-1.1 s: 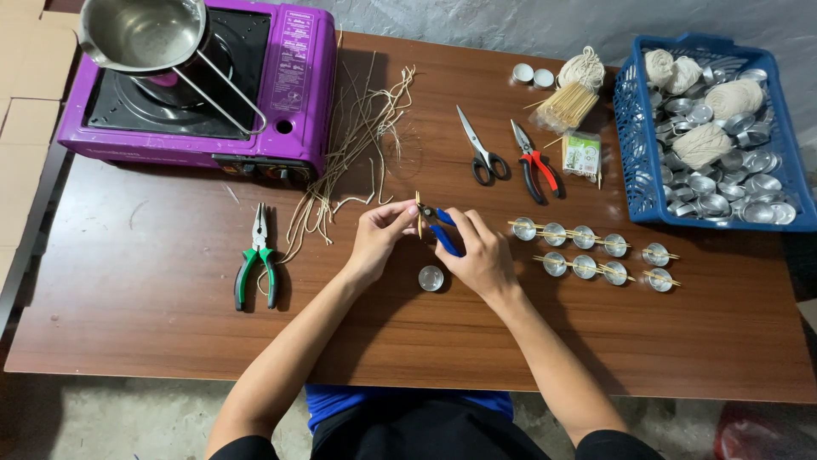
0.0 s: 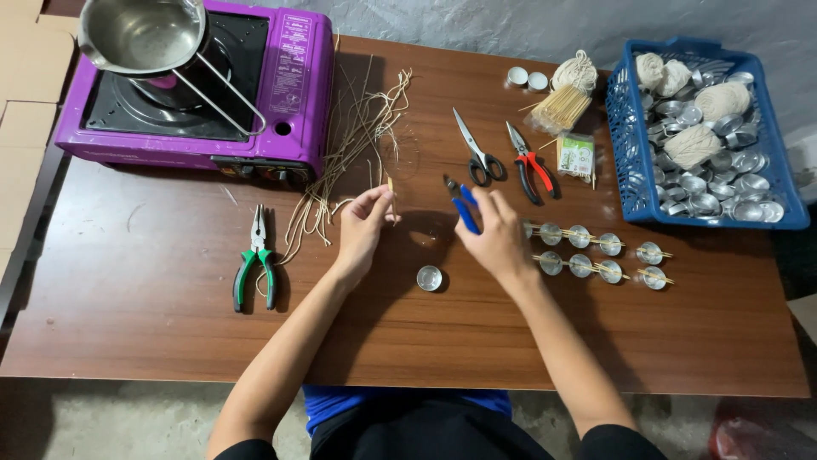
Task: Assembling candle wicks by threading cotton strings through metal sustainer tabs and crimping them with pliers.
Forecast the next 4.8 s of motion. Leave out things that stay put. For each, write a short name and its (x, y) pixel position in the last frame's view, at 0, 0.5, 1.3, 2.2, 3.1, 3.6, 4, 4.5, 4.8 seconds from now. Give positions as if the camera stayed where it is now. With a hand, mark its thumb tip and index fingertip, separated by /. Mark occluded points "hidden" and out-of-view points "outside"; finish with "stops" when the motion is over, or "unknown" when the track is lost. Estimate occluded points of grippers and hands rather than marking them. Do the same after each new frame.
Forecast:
blue-handled wire cutters: (462, 203) (453, 154) (434, 146) (447, 144) stops
small wooden stick: (391, 198) (388, 201) (390, 200) (410, 210) (447, 209) stops
cotton wick string: (369, 178) (369, 178) (369, 178) (369, 178) (360, 205) (372, 204) stops
left hand: (390, 195)/(391, 188) (388, 196)/(390, 189) (390, 196)/(390, 188) (407, 205)/(406, 200) (348, 202)/(341, 199) (372, 209)/(374, 202) (375, 199)/(371, 194) stops
right hand: (461, 220)/(464, 199) (441, 178)/(475, 153) (423, 161)/(450, 151) (413, 223)/(412, 210) (457, 211)/(457, 209) (455, 212)/(457, 206) (519, 182)/(526, 173) (490, 170)/(494, 156) (497, 174)/(498, 156)

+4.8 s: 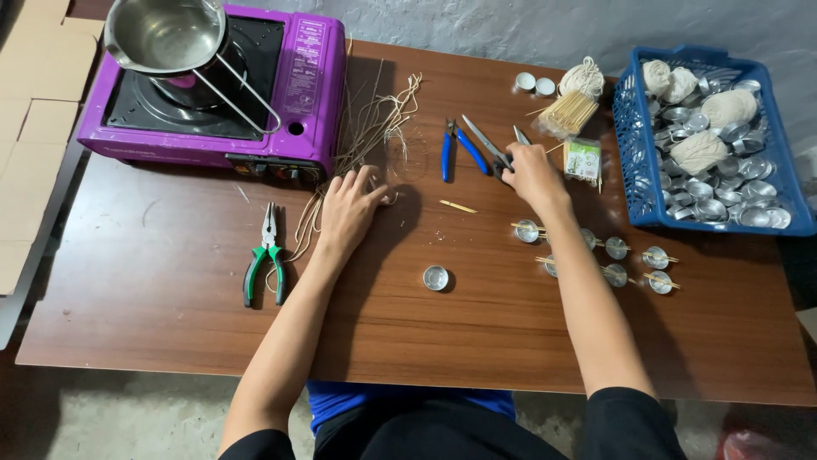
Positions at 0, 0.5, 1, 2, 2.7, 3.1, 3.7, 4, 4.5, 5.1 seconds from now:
black-handled scissors: (495, 152) (500, 181) (457, 220) (441, 227) (450, 231) stops
cotton wick string: (388, 198) (380, 178) (382, 185) (378, 182) (379, 187) (381, 190) stops
left hand: (388, 200)/(383, 193) (395, 193)/(393, 187) (394, 192)/(381, 185) (393, 190)/(378, 179) (397, 192)/(395, 197) (400, 195)/(399, 198) (409, 202)/(403, 200) stops
right hand: (505, 176)/(506, 158) (490, 222)/(489, 201) (443, 230)/(447, 252) (424, 248)/(429, 258) (431, 257)/(431, 259) (434, 263)/(434, 266) (434, 264)/(435, 262) (436, 259)/(438, 261) (430, 260)/(439, 266) (433, 259)/(445, 266)

